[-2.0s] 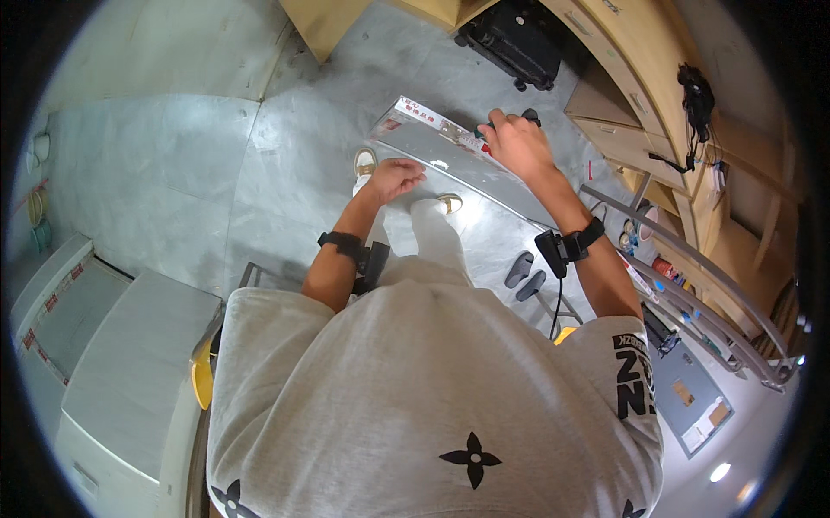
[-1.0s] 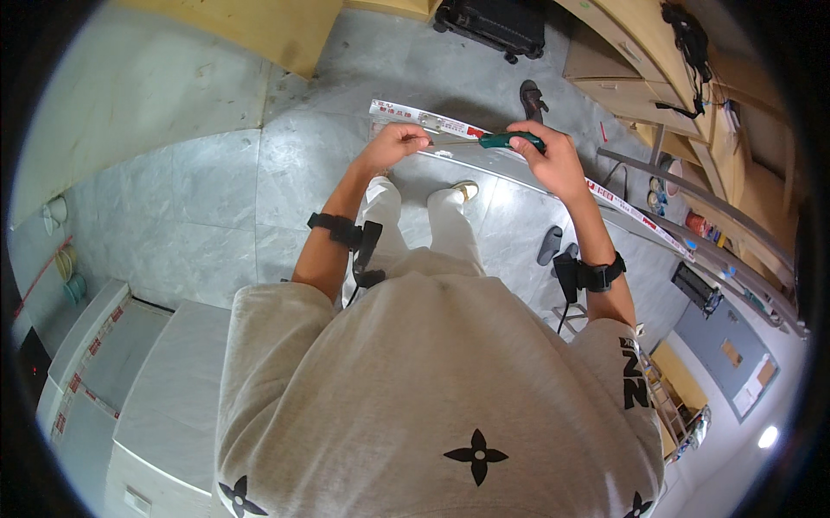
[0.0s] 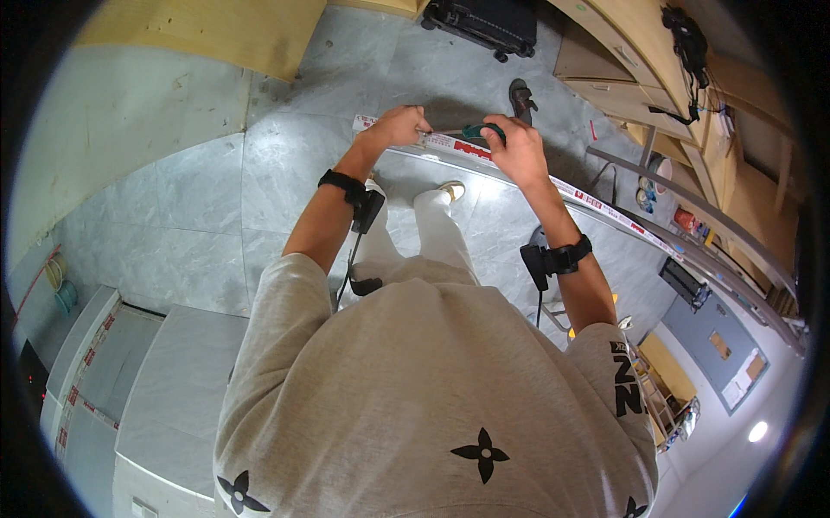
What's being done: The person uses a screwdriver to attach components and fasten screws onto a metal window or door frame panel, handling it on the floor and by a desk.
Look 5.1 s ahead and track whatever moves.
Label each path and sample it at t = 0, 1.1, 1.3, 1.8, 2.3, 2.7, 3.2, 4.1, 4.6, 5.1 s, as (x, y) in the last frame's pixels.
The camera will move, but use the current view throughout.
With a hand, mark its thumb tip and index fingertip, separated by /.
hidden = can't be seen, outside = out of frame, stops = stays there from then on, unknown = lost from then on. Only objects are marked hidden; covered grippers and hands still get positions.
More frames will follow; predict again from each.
green-handled screwdriver: (468, 132) (453, 125) (445, 120) (444, 131) (450, 129) (441, 128) (444, 126) (438, 126) (440, 118) (470, 171)
left hand: (414, 133)/(431, 131) (457, 136)/(459, 112) (454, 131)/(452, 110) (332, 169)/(333, 168) (297, 230)/(303, 229) (290, 220)/(296, 218) (293, 213)/(300, 211) (334, 199)/(335, 198) (376, 168)/(382, 167) (398, 156)/(404, 151)
right hand: (488, 130)/(490, 118) (468, 131)/(464, 111) (456, 128)/(454, 110) (461, 134)/(464, 116) (475, 127)/(475, 122) (477, 130)/(467, 120) (466, 124)/(463, 112) (443, 121)/(452, 103) (451, 122)/(452, 106) (498, 184)/(498, 171)

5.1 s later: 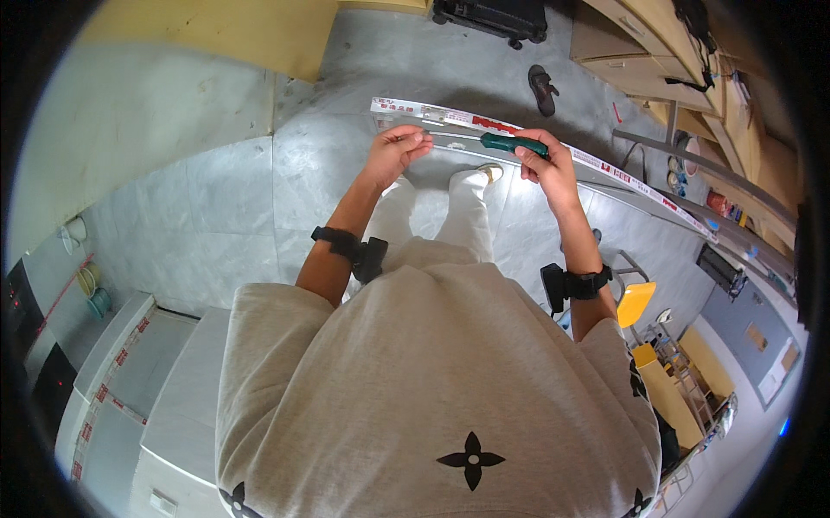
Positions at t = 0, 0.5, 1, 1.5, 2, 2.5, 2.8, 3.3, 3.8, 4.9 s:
green-handled screwdriver: (489, 140) (496, 143) (491, 138) (493, 135) (494, 134) (476, 140) (479, 138) (472, 123) (456, 110) (480, 127)
left hand: (419, 134)/(424, 130) (422, 129)/(430, 131) (422, 125)/(430, 127) (422, 121)/(431, 124) (424, 123)/(433, 126) (427, 124)/(436, 124) (435, 126)/(442, 118) (435, 122)/(440, 112) (437, 119)/(446, 108) (453, 119)/(454, 113)
right hand: (518, 150)/(517, 137) (525, 156)/(525, 143) (521, 151)/(520, 135) (524, 147)/(522, 131) (525, 147)/(524, 129) (499, 157)/(502, 137) (500, 157)/(497, 137) (492, 138)/(485, 119) (472, 113)/(465, 104) (508, 142)/(499, 129)

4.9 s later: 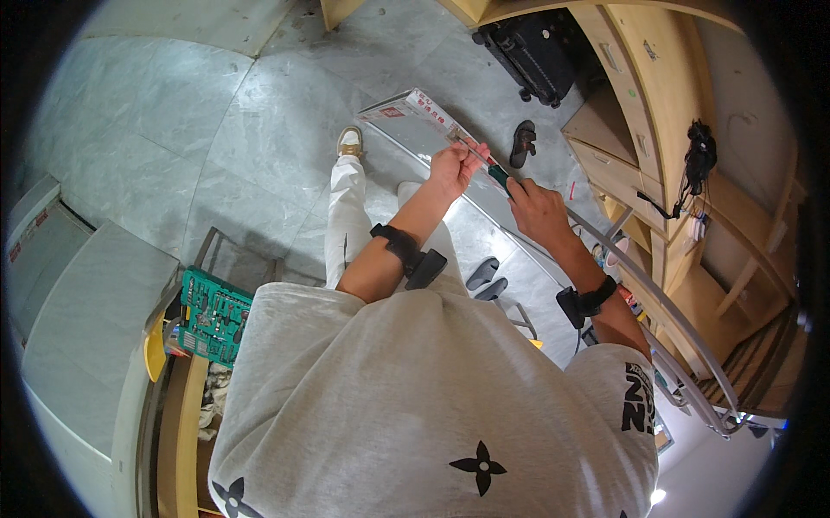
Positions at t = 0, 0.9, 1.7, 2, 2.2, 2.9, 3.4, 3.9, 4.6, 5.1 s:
green-handled screwdriver: (493, 170) (490, 139) (491, 139) (495, 138) (488, 132) (485, 134) (484, 132) (494, 126) (409, 323) (373, 320)
left hand: (467, 146)/(471, 141) (475, 129)/(481, 131) (483, 128)/(487, 126) (482, 128)/(487, 124) (480, 129)/(484, 126) (472, 127)/(479, 128) (470, 124)/(477, 129) (439, 131)/(445, 135) (428, 107)/(426, 107) (400, 116)/(398, 116)
right hand: (516, 198)/(515, 183) (514, 153)/(511, 136) (518, 141)/(512, 126) (518, 138)/(516, 119) (510, 135)/(509, 119) (509, 137)/(512, 125) (501, 134)/(504, 124) (514, 103)/(527, 129) (423, 330)/(414, 336) (386, 331)/(376, 334)

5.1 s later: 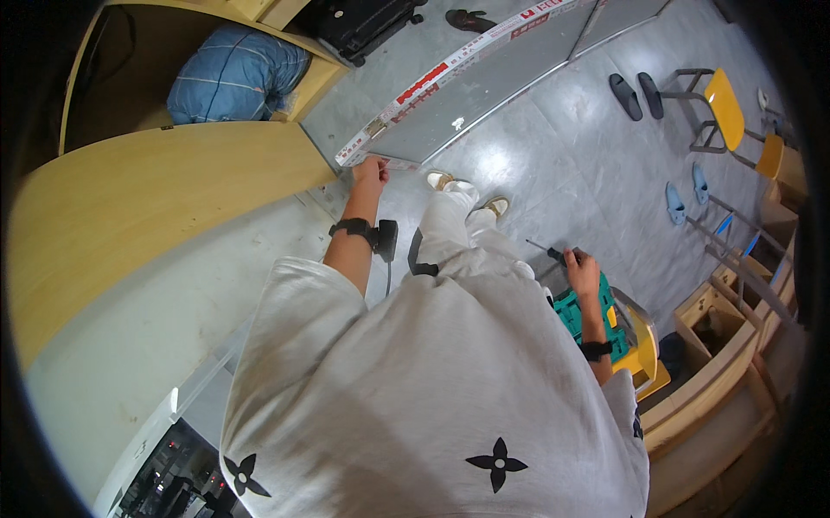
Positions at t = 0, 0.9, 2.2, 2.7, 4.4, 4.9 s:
green-handled screwdriver: (552, 253) (532, 238) (429, 206) (420, 217) (439, 185) (426, 178)
left hand: (380, 158)/(381, 158) (337, 196)/(340, 195) (283, 2)/(282, 3) (279, 1)/(278, 1) (436, 193)/(437, 194) (399, 174)/(401, 176)
right hand: (567, 248)/(572, 258) (524, 253)/(538, 258) (413, 216)/(419, 233) (406, 220)/(414, 236) (439, 191)/(442, 188) (432, 193)/(424, 178)

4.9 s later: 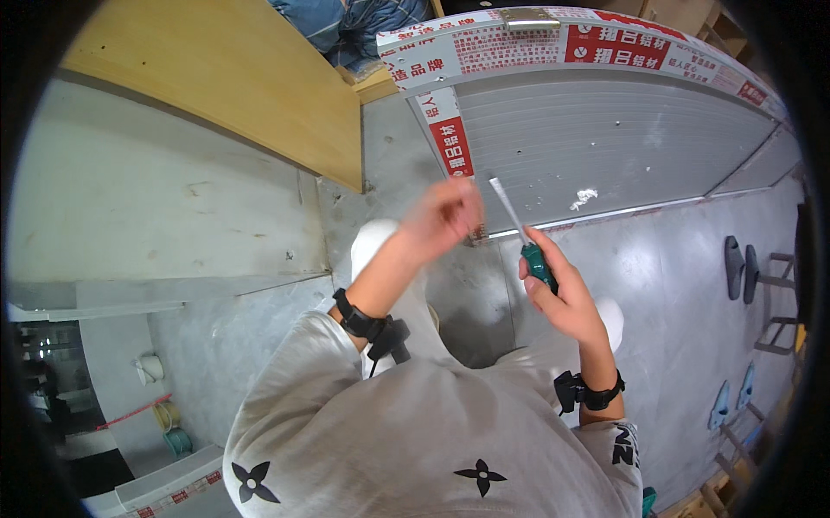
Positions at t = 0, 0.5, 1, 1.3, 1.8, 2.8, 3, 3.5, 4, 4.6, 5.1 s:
green-handled screwdriver: (528, 247) (512, 234) (509, 219) (506, 198) (514, 194) (504, 186) (500, 183) (501, 185) (503, 171) (486, 193) (463, 213)
small metal screw: hidden (460, 136) (463, 112) (463, 95) (462, 94) (456, 85) (452, 84) (452, 84) (453, 86) hidden hidden
left hand: (479, 211)/(480, 216) (450, 129)/(464, 133) (448, 111)/(457, 126) (451, 95)/(448, 113) (454, 92)/(463, 101) (457, 90)/(465, 98) (455, 90)/(466, 97) (460, 93)/(475, 98) (461, 99)/(483, 99) (444, 118)/(464, 131) (446, 152)/(459, 162)
right hand: (524, 285)/(522, 246) (520, 269)/(518, 221) (512, 254)/(509, 210) (509, 232)/(515, 189) (518, 229)/(523, 184) (502, 224)/(508, 176) (499, 220)/(508, 175) (503, 268)/(520, 199) (523, 259)/(569, 208) (494, 257)/(528, 213) (465, 251)/(495, 239)

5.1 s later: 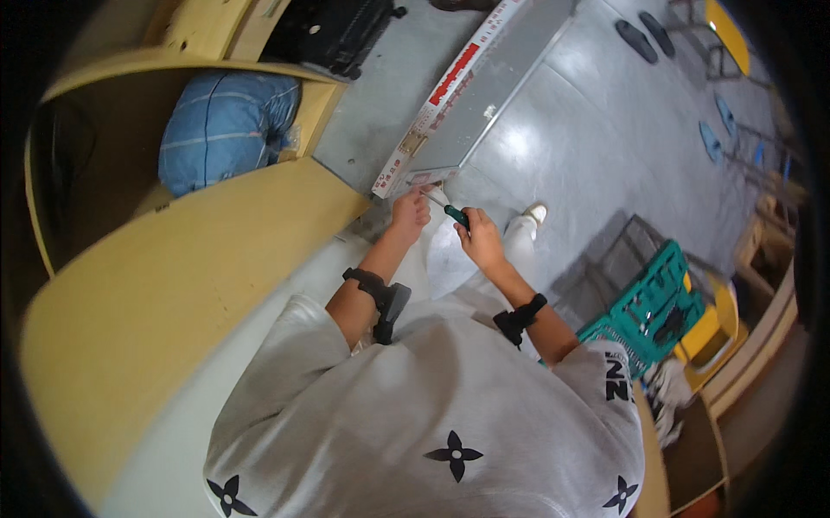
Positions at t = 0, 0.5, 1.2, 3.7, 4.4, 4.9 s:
green-handled screwdriver: (449, 210) (449, 212) (443, 213) (443, 211) (454, 208) (511, 161)
left hand: (420, 189)/(428, 188) (426, 190)/(433, 193) (421, 189)/(428, 194) (392, 179)/(376, 171) stops
right hand: (461, 224)/(467, 212) (462, 233)/(467, 218) (451, 220)/(456, 219) (452, 220)/(455, 207) (465, 221)/(461, 214) (483, 268)/(480, 266)

